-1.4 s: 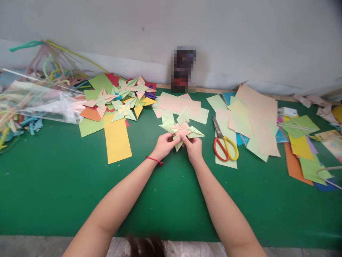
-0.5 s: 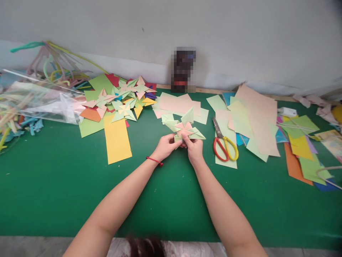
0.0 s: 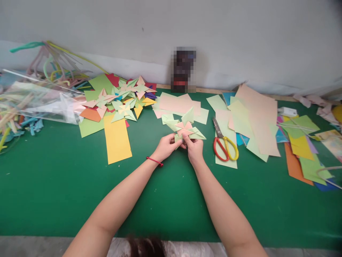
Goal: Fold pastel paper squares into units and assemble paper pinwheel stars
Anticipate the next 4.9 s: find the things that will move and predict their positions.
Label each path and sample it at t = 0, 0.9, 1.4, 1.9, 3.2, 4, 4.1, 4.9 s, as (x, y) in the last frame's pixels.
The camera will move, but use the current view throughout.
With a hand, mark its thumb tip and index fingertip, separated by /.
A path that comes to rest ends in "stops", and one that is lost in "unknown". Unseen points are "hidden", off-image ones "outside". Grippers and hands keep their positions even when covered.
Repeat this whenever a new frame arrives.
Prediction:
left hand: (184, 141)/(183, 141) (181, 136)/(177, 141) (179, 135)/(178, 141) (181, 136)/(180, 142) (185, 141)/(183, 145) stops

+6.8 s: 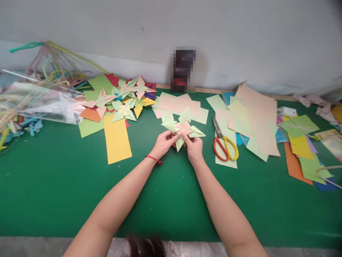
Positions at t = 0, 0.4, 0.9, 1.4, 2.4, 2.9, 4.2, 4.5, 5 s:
green and pink paper pinwheel star: (183, 129) (183, 129) (181, 129) (182, 127) (110, 110) stops
small folded green paper square: (167, 119) (167, 119) (167, 119) (167, 119) (167, 119) (171, 123) (173, 139) stops
left hand: (181, 136)/(179, 137) (180, 136)/(179, 138) (179, 135)/(178, 136) (182, 141)/(181, 136) (165, 129)/(168, 129) (174, 142)/(175, 129) (171, 150)/(175, 145) (172, 148)/(176, 141) (233, 133)/(234, 137)
right hand: (182, 134)/(183, 139) (182, 134)/(181, 137) (187, 132)/(184, 140) (189, 133)/(185, 141) (183, 136)/(177, 136) (182, 137)/(176, 137) (246, 123)/(245, 124) (256, 118)/(253, 122) (242, 136)/(237, 134)

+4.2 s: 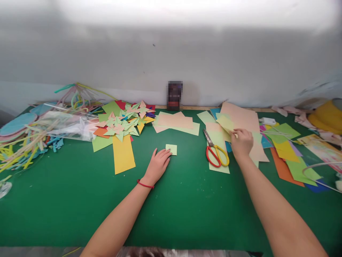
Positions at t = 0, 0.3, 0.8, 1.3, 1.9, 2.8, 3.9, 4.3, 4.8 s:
large pink paper sheet: (245, 125) (245, 125) (245, 125) (247, 134) (198, 127) (189, 155) (190, 159) stops
pale green paper sheet: (226, 124) (229, 125) (221, 131) (227, 129) (230, 130) stops
left hand: (169, 159)/(173, 154) (170, 156)/(173, 150) (221, 141)/(223, 145) (226, 140)/(229, 141) (175, 137)/(179, 134) (161, 165)/(167, 160) (186, 183)/(184, 166) (187, 186)/(183, 167) (187, 187)/(183, 168)
right hand: (232, 133)/(231, 134) (237, 128)/(237, 132) (228, 143)/(225, 142) (228, 142)/(223, 138) (223, 146)/(226, 138) (210, 175)/(204, 175) (196, 160)/(200, 164) (194, 156)/(200, 163) (189, 149)/(192, 153)

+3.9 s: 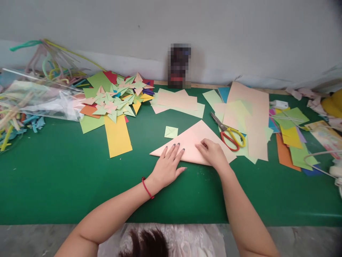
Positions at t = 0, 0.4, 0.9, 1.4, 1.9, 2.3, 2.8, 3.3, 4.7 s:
large pink paper sheet: (193, 144) (190, 138) (186, 133) (186, 126) (186, 122) (187, 124) (185, 122) (186, 124) (177, 130)
right hand: (198, 145)/(202, 149) (196, 141)/(201, 148) (191, 133)/(194, 137) stops

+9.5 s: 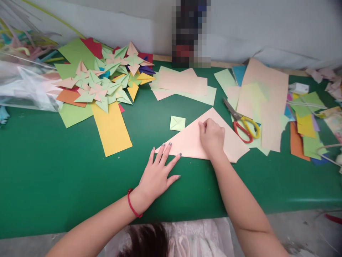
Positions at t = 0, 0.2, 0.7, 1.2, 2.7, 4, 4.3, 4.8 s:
right hand: (201, 123)/(203, 128) (201, 123)/(203, 126) (183, 132)/(179, 132) (229, 133)/(227, 133) (231, 133)/(229, 132) (230, 133)/(230, 130) (231, 132)/(229, 132) (216, 155)/(214, 144)

